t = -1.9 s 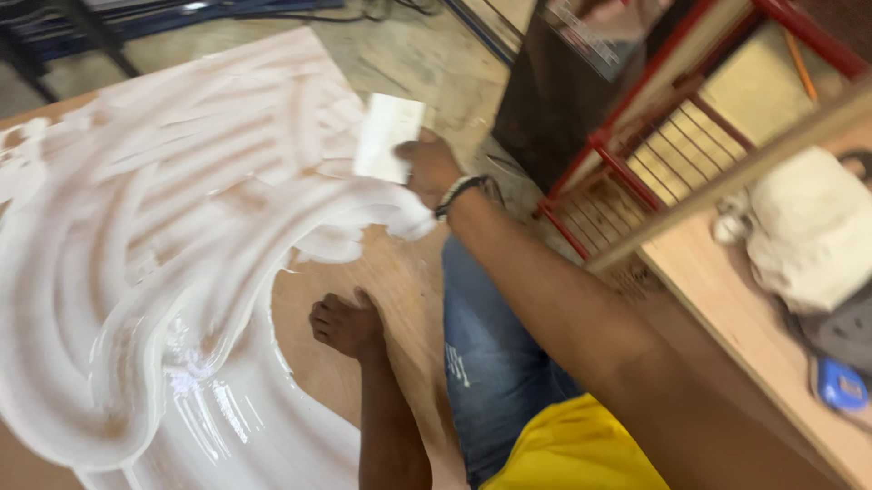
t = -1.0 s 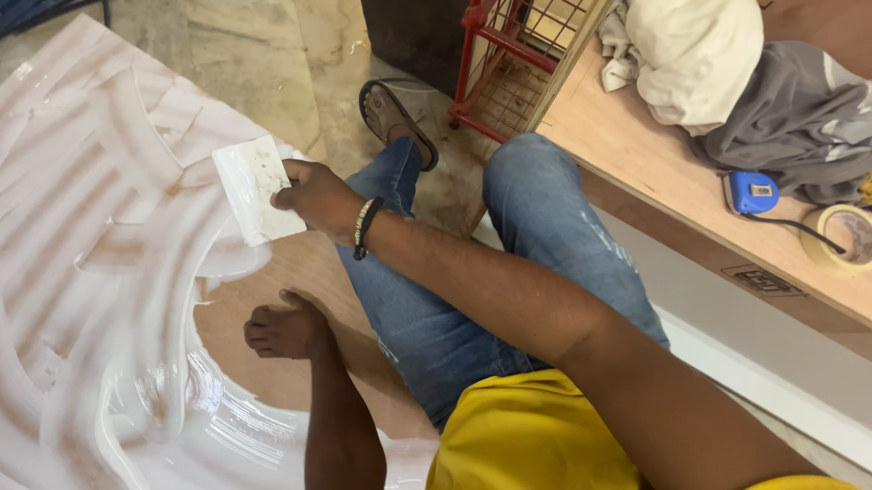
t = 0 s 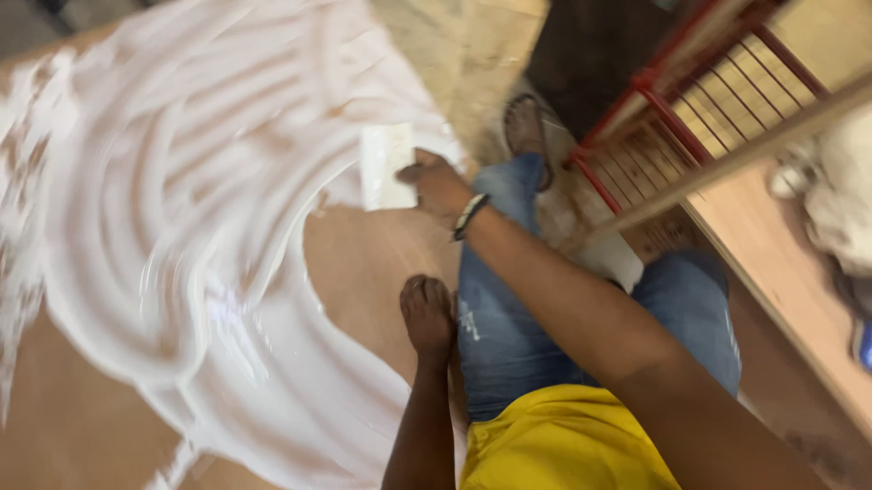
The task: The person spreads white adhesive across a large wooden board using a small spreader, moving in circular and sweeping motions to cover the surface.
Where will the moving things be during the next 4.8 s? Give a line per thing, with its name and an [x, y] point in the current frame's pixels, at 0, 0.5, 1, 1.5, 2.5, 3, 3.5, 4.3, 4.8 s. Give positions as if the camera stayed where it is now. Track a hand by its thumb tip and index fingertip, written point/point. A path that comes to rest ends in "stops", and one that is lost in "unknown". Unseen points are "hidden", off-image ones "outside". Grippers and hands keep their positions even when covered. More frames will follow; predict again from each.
white rectangular spreader: [388, 166] [431, 145] [452, 124] [440, 209] [514, 210] [480, 243] [484, 244] [503, 224] [408, 137]
light blue pencil: hidden hidden hidden [452, 217] [510, 262] [593, 220] [760, 198] stops
left hand: [447, 292]/[430, 280] [437, 280]/[413, 276] [426, 239]/[394, 239] [436, 276]/[405, 275] [493, 293]/[487, 291] [601, 263]/[598, 263] [766, 239]/[746, 223] [434, 290]/[426, 293] [454, 273]/[438, 281]
right hand: [396, 172]/[384, 160] [444, 152]/[430, 142] [450, 114]/[435, 109] [450, 198]/[430, 198] [527, 214]/[509, 204] [493, 242]/[484, 236] [495, 247]/[485, 247] [513, 224]/[505, 219] [413, 139]/[413, 125]

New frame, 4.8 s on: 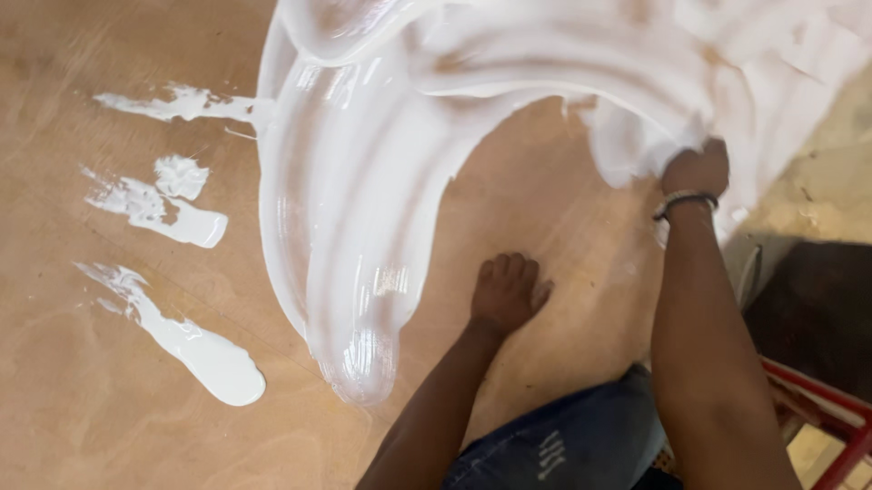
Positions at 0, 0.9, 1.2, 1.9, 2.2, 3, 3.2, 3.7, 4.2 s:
white rectangular spreader: [688, 142] [631, 141] [688, 278] [644, 180] [630, 235] [677, 274] [703, 191] [384, 184] [665, 231]
left hand: [547, 284]/[529, 267] [548, 278]/[526, 267] [548, 279]/[526, 270] [544, 274]/[523, 261] [540, 278]/[519, 262] [520, 333]/[514, 293] [526, 342]/[516, 303] [522, 343]/[518, 304] [529, 342]/[519, 305]
right hand: [689, 150]/[707, 142] [605, 165]/[599, 151] [697, 296]/[687, 271] [647, 201]/[646, 172] [630, 260]/[635, 229] [683, 283]/[685, 265] [702, 195]/[716, 179] [405, 189]/[385, 177] [650, 248]/[636, 229]

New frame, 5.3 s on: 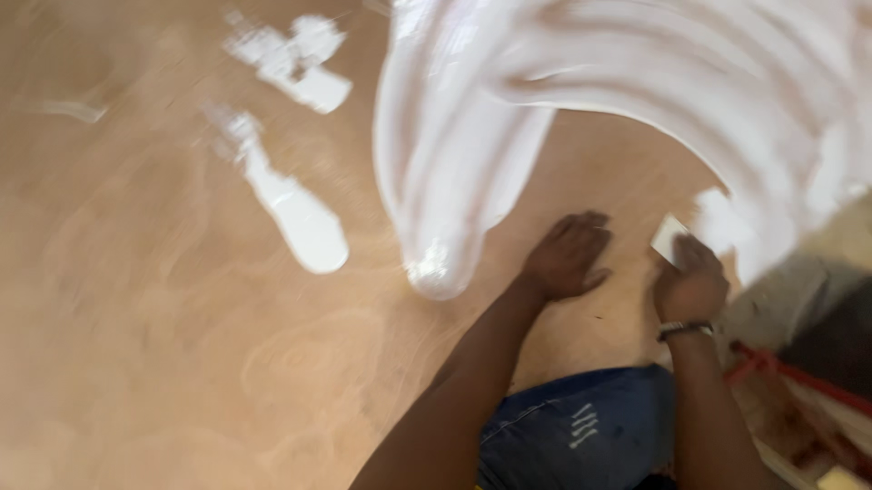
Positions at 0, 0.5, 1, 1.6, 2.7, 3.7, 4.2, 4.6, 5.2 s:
white rectangular spreader: [673, 241] [651, 290] [669, 295] [793, 183] [400, 158] [659, 343] [757, 240] [538, 115] [725, 295]
left hand: [606, 273]/[604, 232] [600, 260]/[601, 233] [279, 289]/[256, 282] [293, 280]/[257, 280] [296, 275]/[260, 273] [347, 285]/[323, 273] [546, 313]/[537, 280] stops
right hand: [675, 263]/[676, 240] [658, 306]/[657, 291] [667, 309]/[669, 291] [770, 188]/[787, 191] [406, 170]/[404, 183] [682, 367]/[666, 341] [746, 252]/[760, 241] [542, 135]/[543, 116] [718, 315]/[711, 292]

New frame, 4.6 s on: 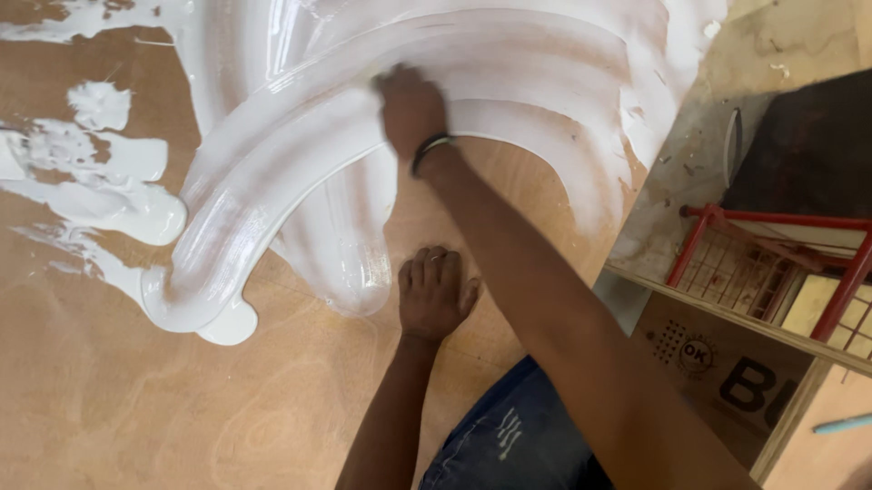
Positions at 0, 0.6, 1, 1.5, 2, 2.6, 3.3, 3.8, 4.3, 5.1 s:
white rectangular spreader: [387, 83] [638, 183] [641, 217] [606, 212] [642, 252] [472, 93] [458, 150] [616, 284] [576, 215] [555, 268]
left hand: [475, 277]/[453, 254] [476, 279]/[453, 254] [475, 277]/[453, 252] [474, 277]/[452, 252] [473, 278]/[452, 251] [476, 277]/[455, 249] [474, 277]/[453, 251] [475, 278]/[453, 251] [473, 277]/[452, 251] [462, 294]/[448, 272]
right hand: [401, 102]/[393, 83] [639, 205]/[624, 186] [659, 239]/[645, 215] [607, 239]/[597, 209] [646, 270]/[648, 252] [463, 109]/[467, 106] [453, 180]/[456, 167] [649, 292]/[627, 276] [581, 233]/[575, 209] [556, 281]/[555, 261]

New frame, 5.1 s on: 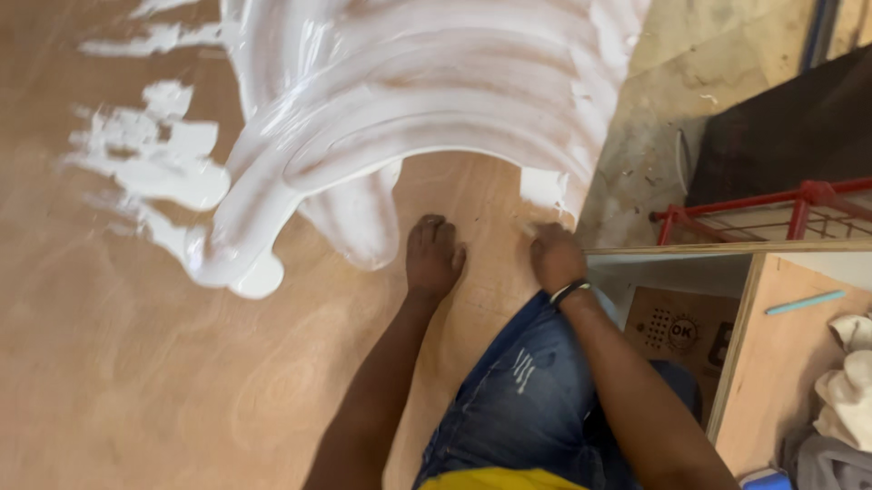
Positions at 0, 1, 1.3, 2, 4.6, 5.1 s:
white rectangular spreader: [537, 230] outside outside [533, 189] hidden hidden
left hand: [460, 250]/[447, 230] [444, 282]/[440, 272] [450, 282]/[445, 270] [447, 270]/[436, 270] [479, 255]/[474, 246] [484, 250]/[479, 242]
right hand: [539, 240]/[536, 225] outside [320, 15]/[308, 12] [535, 203]/[528, 184] unknown

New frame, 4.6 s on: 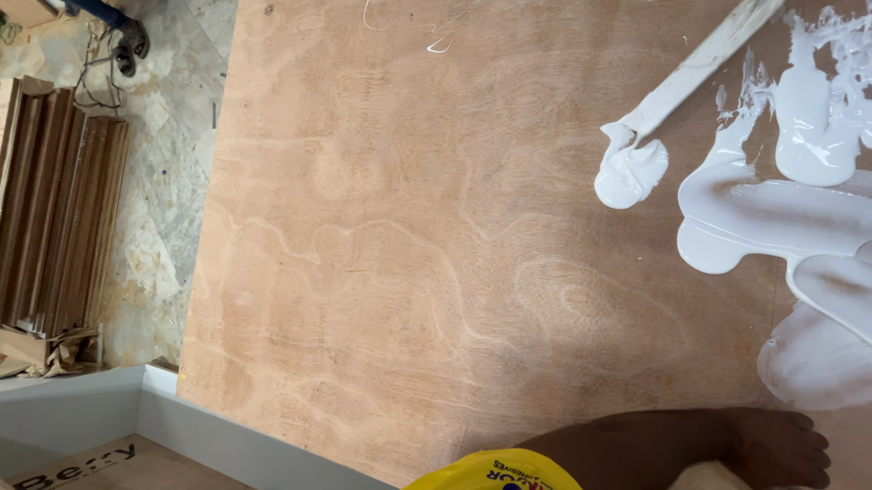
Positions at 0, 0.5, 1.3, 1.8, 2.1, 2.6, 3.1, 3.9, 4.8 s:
white rectangular spreader: hidden hidden outside outside outside [677, 220] outside outside [784, 279]
left hand: outside/[804, 484] outside/[810, 489] outside/[776, 472] [660, 357]/[656, 347] [655, 356]/[642, 337] [650, 354]/[647, 336] [663, 348]/[652, 330] [680, 366]/[659, 356] [700, 408]/[688, 392]

